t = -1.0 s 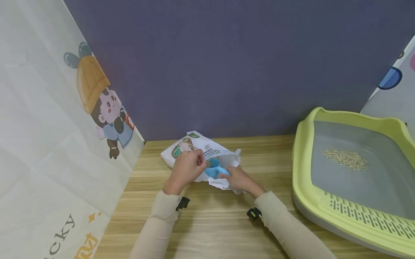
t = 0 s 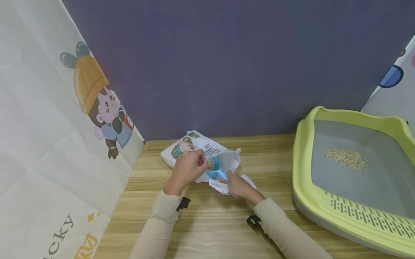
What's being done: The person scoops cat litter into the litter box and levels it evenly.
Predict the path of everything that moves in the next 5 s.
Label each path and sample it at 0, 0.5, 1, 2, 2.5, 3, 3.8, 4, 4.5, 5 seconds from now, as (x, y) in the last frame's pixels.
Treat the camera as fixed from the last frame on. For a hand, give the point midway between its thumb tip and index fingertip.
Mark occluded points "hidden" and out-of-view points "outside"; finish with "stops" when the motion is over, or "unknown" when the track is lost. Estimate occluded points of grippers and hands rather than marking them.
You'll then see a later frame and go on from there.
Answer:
blue plastic scoop: (215, 168) (215, 169) (218, 167) (225, 167) (229, 168) (234, 168) (245, 166) (248, 162) (251, 138) (258, 132)
right hand: (225, 181) (226, 182) (233, 179) (246, 177) (253, 178) (259, 177) (276, 175) (279, 173) (276, 158) (280, 152)

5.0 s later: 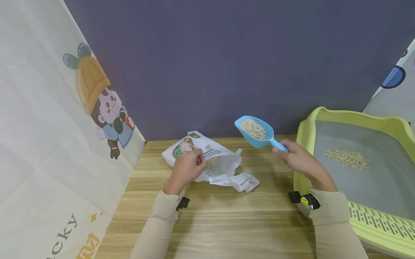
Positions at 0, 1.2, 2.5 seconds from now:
blue plastic scoop: (257, 133) (325, 117) hidden
right hand: (279, 152) (349, 138) unknown

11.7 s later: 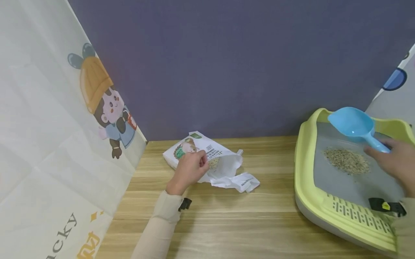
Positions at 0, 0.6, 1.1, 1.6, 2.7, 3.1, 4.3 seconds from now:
blue plastic scoop: (354, 125) (288, 141) (256, 168) (236, 171) (231, 169) (227, 168) (222, 166)
right hand: (379, 149) (315, 155) (279, 173) (254, 173) (243, 169) (242, 171) (236, 170)

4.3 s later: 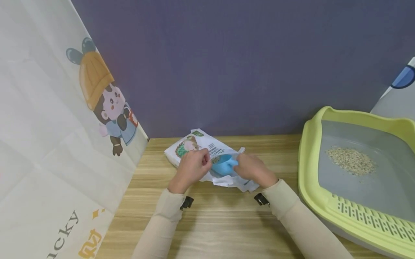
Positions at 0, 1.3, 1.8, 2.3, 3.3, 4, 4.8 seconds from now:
right hand: (238, 169) (230, 164) (229, 160) (229, 160) (229, 165) (230, 168) (232, 170)

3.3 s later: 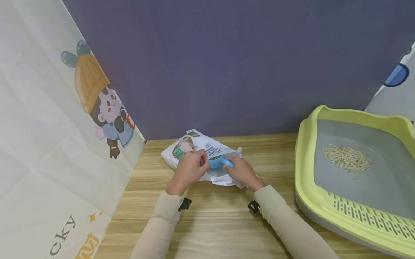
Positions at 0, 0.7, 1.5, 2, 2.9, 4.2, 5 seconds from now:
blue plastic scoop: (218, 163) (218, 163) (218, 163) (219, 164) (223, 163) (228, 164) (230, 167)
right hand: (226, 165) (228, 168) (229, 170) (232, 168) (242, 171) (256, 173) (258, 183)

